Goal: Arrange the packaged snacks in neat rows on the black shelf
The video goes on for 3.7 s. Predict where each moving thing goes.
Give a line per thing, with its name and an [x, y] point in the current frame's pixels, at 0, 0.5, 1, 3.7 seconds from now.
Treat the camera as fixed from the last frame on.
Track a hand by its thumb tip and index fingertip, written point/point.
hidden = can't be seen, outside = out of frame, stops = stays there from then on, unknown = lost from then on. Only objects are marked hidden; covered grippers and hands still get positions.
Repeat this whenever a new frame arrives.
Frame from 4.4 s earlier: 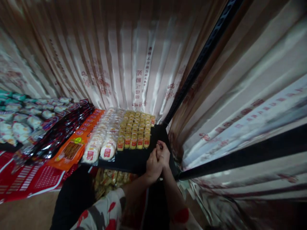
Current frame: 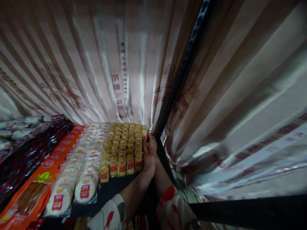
right hand: [145, 139]/[145, 133] [141, 150]/[139, 142] [149, 157]/[149, 151] outside

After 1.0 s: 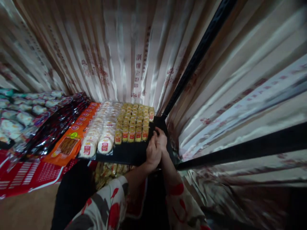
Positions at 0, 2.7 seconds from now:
left hand: [157, 143]/[155, 136] [132, 177]/[135, 171]
right hand: [155, 133]/[155, 129] [135, 189]/[134, 182]

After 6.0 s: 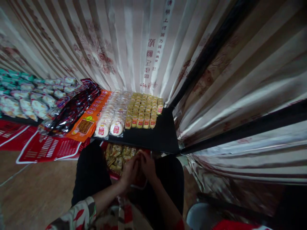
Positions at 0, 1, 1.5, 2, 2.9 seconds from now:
small yellow snack pack with red label: hidden hidden hidden [136, 157] [155, 141]
right hand: [142, 157]/[138, 153] [135, 158]/[133, 154] [132, 157]/[131, 156] [137, 161]/[135, 158] [155, 143]/[155, 139]

